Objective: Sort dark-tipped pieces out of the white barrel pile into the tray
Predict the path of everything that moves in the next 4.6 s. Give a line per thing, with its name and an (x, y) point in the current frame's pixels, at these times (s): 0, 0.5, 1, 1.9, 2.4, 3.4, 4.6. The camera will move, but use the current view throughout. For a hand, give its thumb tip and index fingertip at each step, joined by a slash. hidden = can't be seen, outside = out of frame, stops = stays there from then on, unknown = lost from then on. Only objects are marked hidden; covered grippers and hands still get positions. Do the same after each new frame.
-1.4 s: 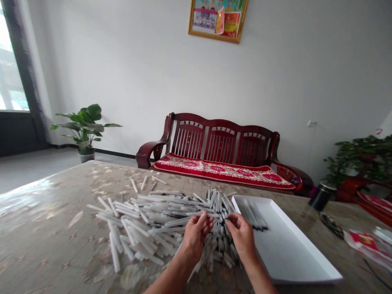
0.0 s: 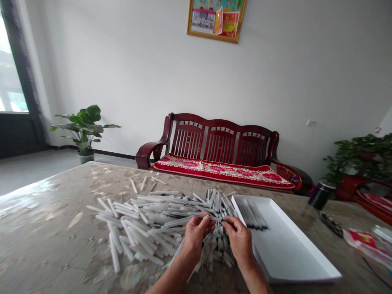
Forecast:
dark-tipped white pen: (210, 217) (210, 218) (211, 218) (211, 220) (212, 220) (197, 211) (206, 214)
left hand: (211, 216)/(207, 216) (212, 216)/(208, 218) (213, 216)/(210, 219) (214, 217)/(212, 222) (216, 219)/(213, 221) (200, 204)/(198, 207) (206, 211)/(202, 213)
right hand: (223, 221)/(222, 220) (224, 222)/(222, 222) (223, 221)/(222, 227) (226, 220)/(223, 230) (223, 218)/(224, 231) (228, 225)/(224, 222) (227, 218)/(230, 217)

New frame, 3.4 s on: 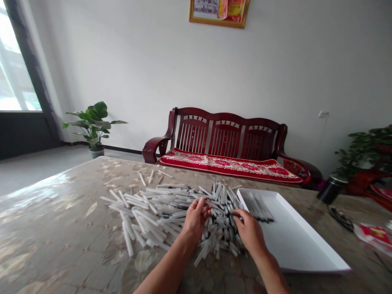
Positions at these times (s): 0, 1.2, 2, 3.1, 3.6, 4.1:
dark-tipped white pen: (203, 203) (212, 206) (217, 209) hidden (267, 208) hidden
left hand: (206, 196)/(204, 200) (212, 203)/(208, 205) (217, 209)/(214, 209) (221, 214)/(219, 213) (220, 213)/(218, 214) (216, 210)/(215, 210)

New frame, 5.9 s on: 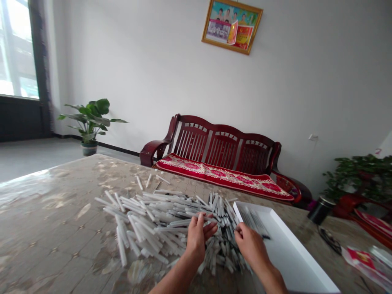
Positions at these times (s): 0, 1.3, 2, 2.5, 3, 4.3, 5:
dark-tipped white pen: (205, 216) (207, 219) (208, 215) (206, 216) (209, 218) (214, 220) (215, 222)
left hand: (204, 213)/(203, 215) (208, 212)/(207, 219) (208, 213)/(207, 214) (208, 212)/(205, 214) (212, 214)/(208, 217) (214, 216)/(210, 219) (214, 217)/(211, 220)
right hand: (239, 232)/(235, 233) (241, 242)/(234, 241) (226, 221)/(225, 224) (226, 230)/(222, 229) (226, 224)/(225, 224) stops

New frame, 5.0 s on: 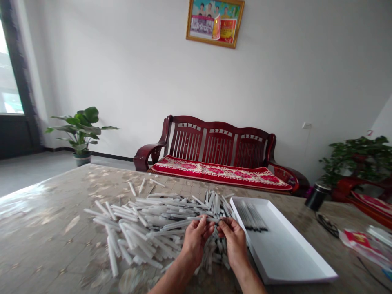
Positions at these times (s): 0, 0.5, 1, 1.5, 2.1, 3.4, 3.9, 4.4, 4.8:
dark-tipped white pen: (209, 220) (210, 221) (209, 221) (209, 222) (209, 223) (209, 222) (202, 218) (198, 211) (222, 217)
left hand: (208, 215)/(206, 219) (210, 218)/(208, 221) (210, 217)/(206, 224) (211, 217)/(207, 223) (211, 217)/(207, 225) (209, 217)/(207, 221) (198, 210)/(196, 215) (200, 212)/(205, 212) (208, 225)/(214, 218)
right hand: (220, 220)/(220, 220) (222, 221)/(221, 232) (222, 222)/(220, 236) (222, 222)/(222, 236) (220, 224)/(219, 234) (218, 224)/(219, 236) (218, 226)/(217, 231) (219, 233)/(214, 233) (233, 217)/(229, 214)

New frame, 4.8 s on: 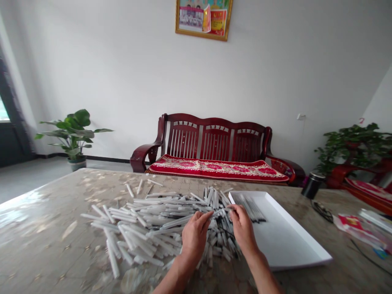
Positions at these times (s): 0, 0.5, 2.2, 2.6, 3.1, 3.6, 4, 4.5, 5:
dark-tipped white pen: (220, 212) (218, 216) (266, 211) (259, 210) hidden hidden hidden hidden hidden
left hand: (207, 220)/(213, 214) (208, 222)/(214, 215) (208, 221)/(211, 218) (207, 222)/(212, 220) (205, 219)/(210, 217) (202, 218)/(207, 216) (201, 218)/(205, 215) (202, 221)/(208, 217) (207, 224)/(213, 222)
right hand: (232, 211)/(228, 208) (228, 213)/(221, 212) (262, 202)/(263, 209) (255, 201)/(255, 207) (252, 201)/(247, 198) (241, 233)/(234, 234) (236, 227)/(232, 226) (235, 241)/(233, 237) (231, 228)/(231, 231)

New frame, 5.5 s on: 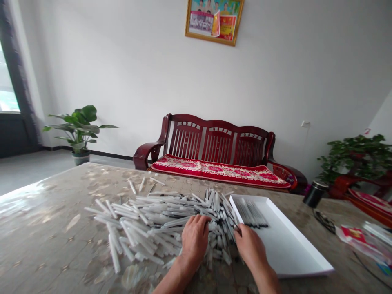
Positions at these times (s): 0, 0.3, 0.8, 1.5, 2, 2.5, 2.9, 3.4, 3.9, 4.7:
dark-tipped white pen: hidden hidden hidden (210, 221) (212, 222) (206, 217) (200, 217) (202, 213) (202, 223) (190, 230)
left hand: (205, 224)/(211, 222) (206, 226)/(212, 225) (206, 226)/(212, 225) (209, 227)/(215, 225) (216, 219)/(215, 225) (208, 212)/(206, 216) (204, 212)/(200, 214) (206, 206)/(203, 210) (206, 214)/(202, 216) (198, 227)/(195, 231)
right hand: (237, 231)/(235, 234) (232, 236)/(233, 234) (239, 241)/(236, 242) (241, 230)/(240, 236) (220, 233)/(223, 239) unknown

